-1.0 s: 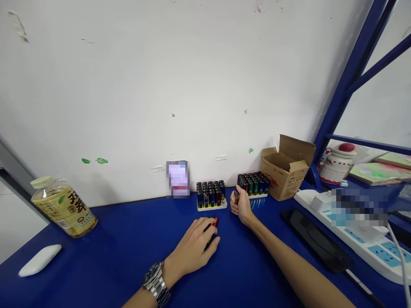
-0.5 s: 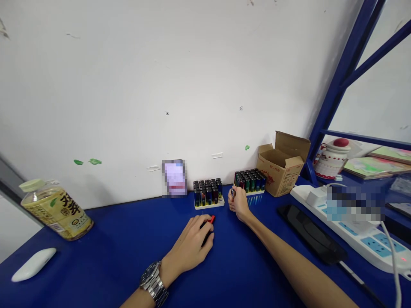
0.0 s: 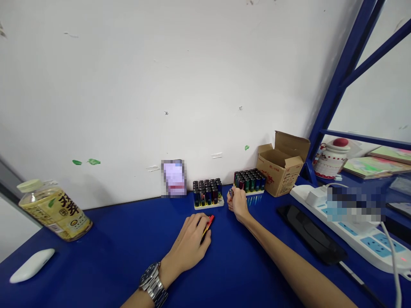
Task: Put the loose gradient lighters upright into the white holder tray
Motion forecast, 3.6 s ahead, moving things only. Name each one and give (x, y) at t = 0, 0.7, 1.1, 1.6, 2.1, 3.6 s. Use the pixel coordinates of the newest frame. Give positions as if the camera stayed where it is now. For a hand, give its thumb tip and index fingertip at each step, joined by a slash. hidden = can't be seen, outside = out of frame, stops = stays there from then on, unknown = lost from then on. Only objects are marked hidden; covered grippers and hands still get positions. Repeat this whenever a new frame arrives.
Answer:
red-yellow gradient lighter: (208, 225) (206, 226) (199, 213) (207, 206) (206, 211) (228, 198)
dark blue gradient lighter: (231, 195) (224, 193) (222, 194) (222, 192) (220, 194) hidden
left hand: (208, 229)/(212, 224) (205, 228)/(204, 231) (200, 216)/(197, 217) (216, 202)/(212, 207) (205, 201)/(207, 217) (202, 202)/(207, 204)
right hand: (232, 184)/(231, 199) (227, 186)/(225, 196) (228, 189)/(225, 195) (224, 189)/(222, 195) (221, 191)/(224, 199) (226, 190)/(224, 193)

